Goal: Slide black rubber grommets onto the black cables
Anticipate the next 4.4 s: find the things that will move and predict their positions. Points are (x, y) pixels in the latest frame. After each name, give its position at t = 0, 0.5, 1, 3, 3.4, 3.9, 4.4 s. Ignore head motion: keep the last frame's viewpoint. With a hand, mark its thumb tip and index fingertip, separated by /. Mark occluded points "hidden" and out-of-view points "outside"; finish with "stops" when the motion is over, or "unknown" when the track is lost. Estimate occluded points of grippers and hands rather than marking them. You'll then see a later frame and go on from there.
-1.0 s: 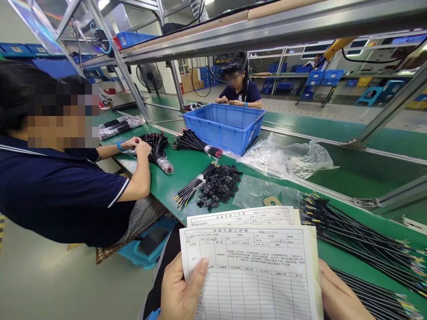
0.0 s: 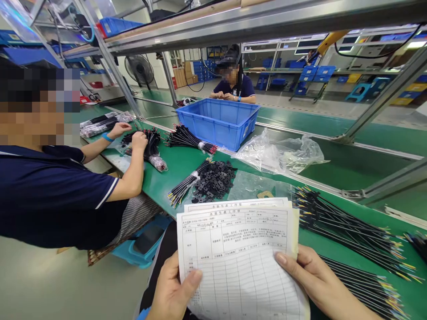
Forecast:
stack of printed paper forms: (239, 265) (245, 258) (240, 260) (239, 267) (233, 256) (163, 141) (162, 137)
right hand: (276, 253)/(258, 255) (280, 246)/(259, 243) (280, 248)/(261, 238) (274, 263)/(254, 237) (269, 262)/(253, 236) (281, 252)/(266, 241) (312, 243)/(303, 240)

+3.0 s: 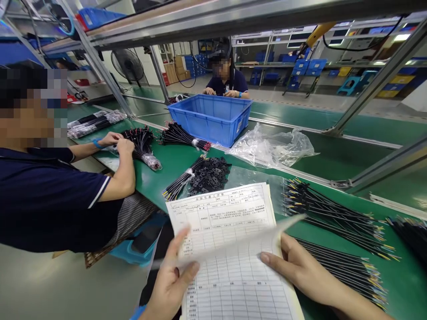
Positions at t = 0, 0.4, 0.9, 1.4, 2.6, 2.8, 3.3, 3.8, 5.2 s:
stack of printed paper forms: (230, 258) (225, 248) (156, 137) stops
black rubber grommet: hidden hidden hidden hidden (227, 218) (227, 219) (217, 219) (231, 233) (230, 234)
black cable with colored wire ends: hidden hidden hidden hidden (316, 232) (315, 235) (309, 230) (292, 246) (287, 263)
left hand: (193, 260)/(184, 233) (189, 251)/(193, 235) (155, 150)/(153, 145) unknown
right hand: (264, 252)/(247, 229) (260, 252)/(246, 228) (271, 242)/(258, 232) (302, 232)/(294, 230) (279, 211)/(272, 207) (282, 212)/(272, 210) (284, 214)/(269, 201) (279, 248)/(258, 235) (287, 273)/(260, 253)

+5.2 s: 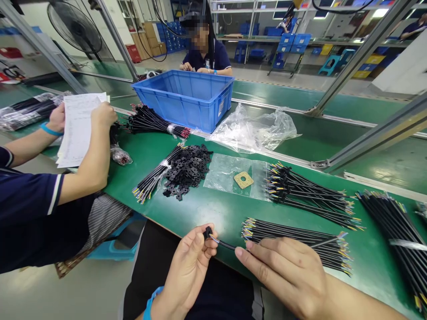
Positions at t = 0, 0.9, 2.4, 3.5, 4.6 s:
black rubber grommet: (207, 233) (224, 257) (295, 179) hidden hidden
black cable with colored wire ends: (267, 261) (272, 268) (324, 194) hidden hidden
black rubber grommet: hidden hidden hidden (178, 195) (206, 208)
left hand: (203, 231)/(209, 226) (233, 271)/(229, 250) (222, 225)/(220, 211) (182, 197)/(179, 193) (204, 210)/(206, 204)
right hand: (267, 274)/(238, 252) (251, 263)/(242, 259) (303, 185)/(293, 183) (270, 222)/(269, 226) (264, 206)/(263, 208)

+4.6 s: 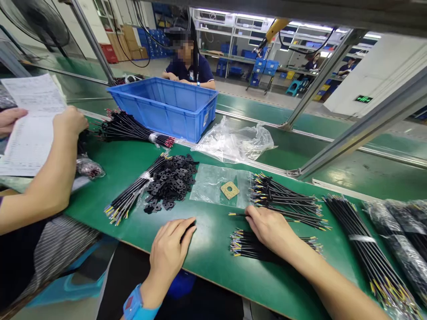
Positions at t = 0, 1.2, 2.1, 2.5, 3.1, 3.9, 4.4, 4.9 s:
black rubber grommet: (193, 223) (192, 234) (200, 250) (214, 261) (224, 281) (245, 243) (272, 188) hidden
black cable with colored wire ends: (274, 222) (273, 225) (258, 254) (256, 258) (260, 279) (286, 250) (295, 200) hidden
left hand: (192, 226)/(194, 219) (191, 235)/(188, 229) (202, 254)/(196, 246) (218, 268)/(212, 260) (227, 284)/(227, 278) (209, 253)/(201, 231) (196, 237)/(195, 222) (87, 138)/(52, 110)
right hand: (251, 215)/(250, 218) (251, 213)/(238, 205) (253, 264)/(228, 251) (253, 269)/(232, 258) (239, 279)/(235, 284) (257, 240)/(251, 237) (278, 191)/(276, 191) unknown

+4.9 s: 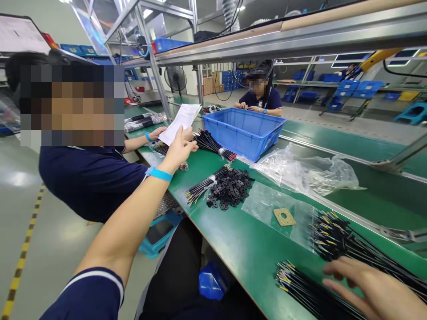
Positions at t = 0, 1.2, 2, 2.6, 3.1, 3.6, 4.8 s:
black rubber grommet: hidden (224, 204) (226, 204) (238, 225) (230, 217) (247, 227) (271, 271)
black cable with colored wire ends: hidden (347, 280) (347, 279) (349, 285) (340, 282) (334, 284) (317, 295)
left hand: (196, 145)/(187, 128) (224, 207)/(223, 201) (225, 208)/(226, 200) (236, 221)/(236, 220) (233, 216)/(230, 216) (249, 231)/(246, 224) (273, 277)/(267, 263)

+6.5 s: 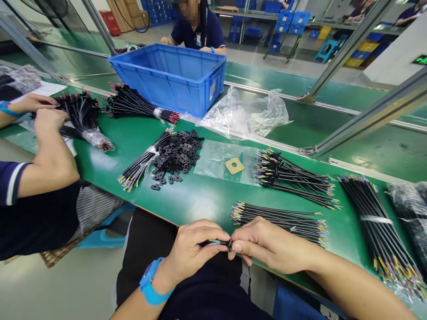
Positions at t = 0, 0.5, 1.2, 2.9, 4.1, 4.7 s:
black rubber grommet: (230, 244) (231, 224) (231, 229) hidden hidden hidden
black cable with colored wire ends: (267, 249) (265, 232) (263, 237) hidden hidden hidden
left hand: (228, 243)/(231, 238) (218, 224)/(216, 216) (233, 232)/(229, 227) unknown
right hand: (232, 246)/(230, 264) (240, 229)/(232, 223) (240, 229)/(237, 232) unknown

